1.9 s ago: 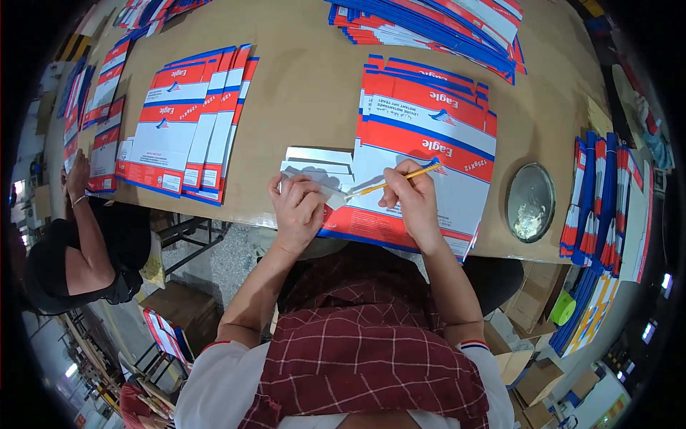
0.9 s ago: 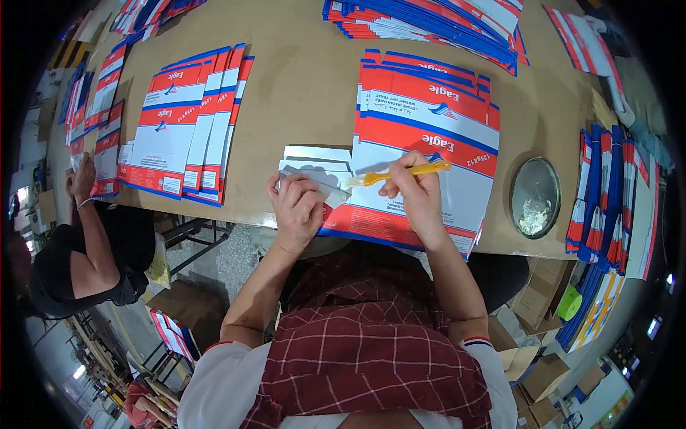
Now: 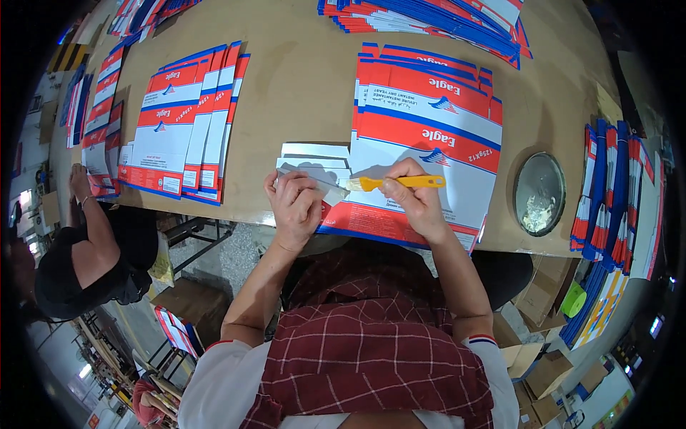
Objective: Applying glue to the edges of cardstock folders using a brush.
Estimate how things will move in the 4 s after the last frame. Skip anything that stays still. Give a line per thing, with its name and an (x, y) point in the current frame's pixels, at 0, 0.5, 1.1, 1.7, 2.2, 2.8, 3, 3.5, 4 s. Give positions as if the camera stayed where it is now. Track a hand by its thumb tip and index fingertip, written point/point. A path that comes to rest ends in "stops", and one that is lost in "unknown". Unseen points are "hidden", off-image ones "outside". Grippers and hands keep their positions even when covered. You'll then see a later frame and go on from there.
yellow glue brush: (394, 183) (389, 188) (388, 189) (390, 189) (390, 192) (400, 183) (388, 197) (385, 208) (389, 202)
right hand: (387, 183)/(387, 185) (379, 189)/(382, 189) (377, 190)/(381, 187) (378, 190)/(383, 190) (377, 192)/(384, 193) (389, 183)/(393, 186) (377, 196)/(383, 195) (373, 206)/(379, 203) (376, 203)/(382, 198)

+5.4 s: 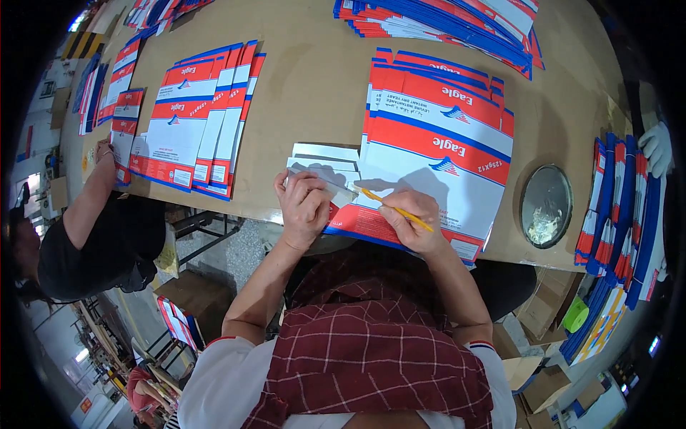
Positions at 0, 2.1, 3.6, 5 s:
yellow glue brush: (392, 208) (395, 203) (437, 171) (444, 158)
pale wiping cloth: (329, 243) (329, 243) (329, 243) (284, 233)
left hand: (326, 196)/(325, 198) (326, 196)/(326, 197) (349, 195)/(355, 178) (360, 194)/(355, 187)
right hand: (382, 209)/(386, 207) (387, 200)/(393, 201) (449, 163)/(444, 170) (462, 151)/(457, 155)

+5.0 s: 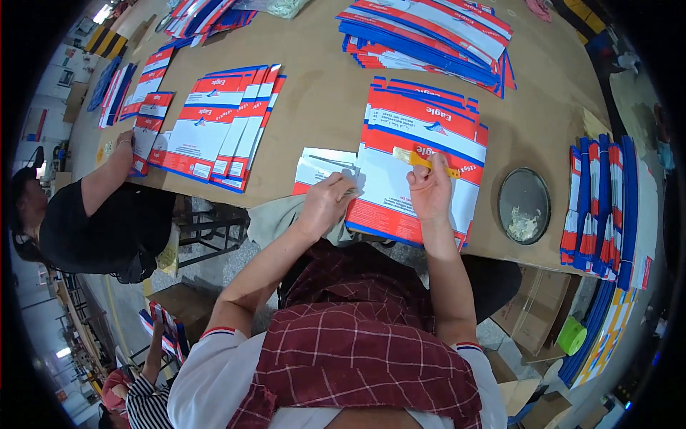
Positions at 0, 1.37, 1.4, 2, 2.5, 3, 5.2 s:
yellow glue brush: (426, 163) (471, 258) (470, 255) (497, 223) (466, 172) (428, 173) (450, 184)
red, white and blue flat carton: (416, 177) (419, 178) (418, 177) (417, 155) (426, 144) (426, 144) hidden
red, white and blue flat carton: (445, 24) (445, 24) (445, 24) (445, 24) (445, 24) (467, 18) (423, 144)
pale wiping cloth: (287, 220) (326, 239) stops
left hand: (355, 195)/(351, 189) (322, 221)/(311, 186) (321, 221)/(311, 187) (319, 209)/(316, 180) (324, 193)/(321, 166) (429, 54)/(430, 12) (337, 172)/(344, 149)
right hand: (441, 157)/(437, 160) (484, 258)/(476, 255) (484, 254)/(476, 250) (511, 226)/(503, 220) (483, 178)/(474, 171) (441, 168)/(432, 167) (465, 179)/(455, 176)

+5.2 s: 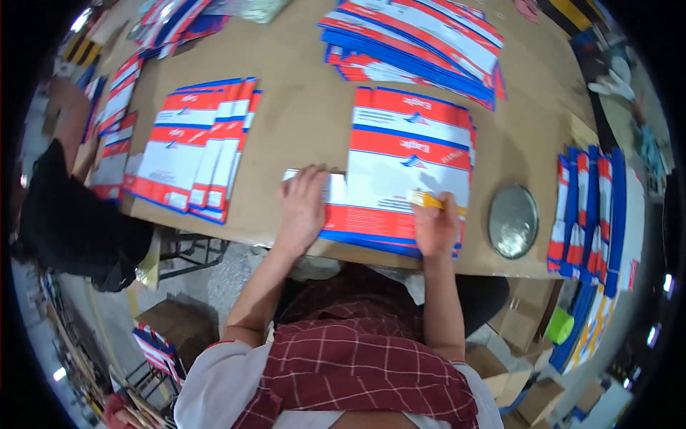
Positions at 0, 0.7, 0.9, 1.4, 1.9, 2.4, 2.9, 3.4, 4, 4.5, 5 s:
yellow glue brush: (435, 203) (438, 212) (532, 267) (526, 250) (525, 246) (516, 240) (522, 237) (460, 204) (369, 193) (366, 198) (367, 202)
left hand: (317, 198)/(323, 173) (297, 201)/(301, 194) (298, 195)/(302, 190) (300, 192)/(304, 185) (300, 192)/(304, 187) (300, 192)/(305, 186) (301, 192)/(306, 187) (308, 201)/(312, 199) (305, 205)/(309, 204) stops
right hand: (450, 196)/(440, 194) (447, 217)/(447, 212) (533, 260)/(526, 257) (531, 244)/(522, 246) (527, 238)/(520, 241) (517, 235)/(514, 240) (525, 231)/(518, 237) (471, 195)/(460, 203) (358, 185)/(361, 195) (357, 191)/(363, 200) (353, 196)/(360, 203)

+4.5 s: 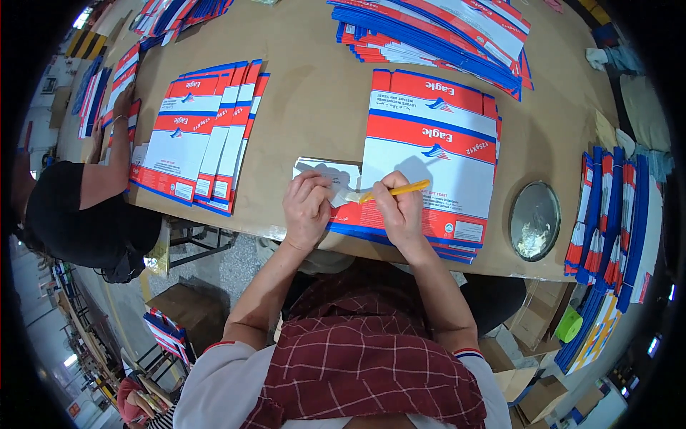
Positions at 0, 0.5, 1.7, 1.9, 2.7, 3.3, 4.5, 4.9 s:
yellow glue brush: (388, 192) (389, 196) (411, 168) (405, 169) (401, 174) (398, 175) (418, 158) (419, 150)
left hand: (323, 195)/(326, 194) (321, 195)/(324, 194) (319, 194)/(323, 192) (316, 190)/(319, 189) (314, 195)/(321, 194) (314, 195)/(321, 194) (332, 208)/(340, 192) (303, 264)/(300, 253)
right hand: (378, 184)/(384, 193) (374, 189)/(381, 197) (404, 165)/(405, 180) (403, 157)/(399, 173) (393, 164)/(386, 178) (391, 166)/(383, 179) (433, 148)/(419, 154) (433, 140)/(419, 147)

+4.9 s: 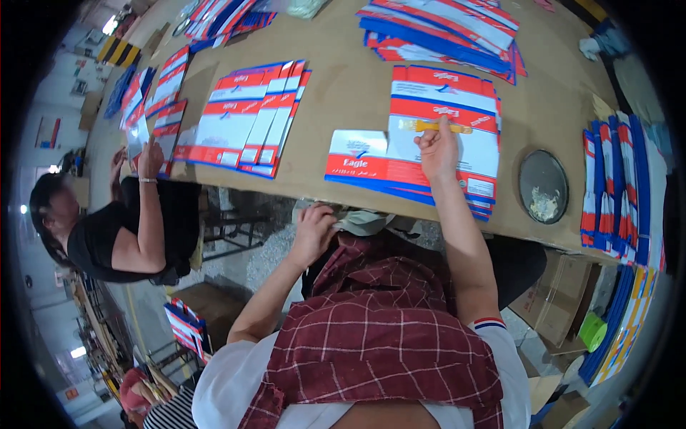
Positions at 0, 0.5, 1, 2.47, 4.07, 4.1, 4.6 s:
yellow glue brush: (435, 127) (436, 129) (435, 131) (439, 145) (437, 151) (437, 151) (424, 162)
red, white and blue flat carton: (461, 16) (461, 16) (461, 16) (478, 52) (426, 104) stops
pale wiping cloth: (348, 221) (336, 200) (355, 198) (357, 223) stops
left hand: (336, 229)/(335, 218) (384, 161)/(380, 156) (376, 149)/(369, 147) (418, 60)/(425, 50) (357, 164)/(366, 144) (356, 165)/(365, 146) (359, 171)/(366, 163)
right hand: (446, 118)/(435, 124) (450, 122)/(438, 126) (448, 123)/(437, 128) (453, 138)/(444, 146) (443, 147)/(437, 149) (440, 149)/(436, 149) (419, 161)/(417, 160)

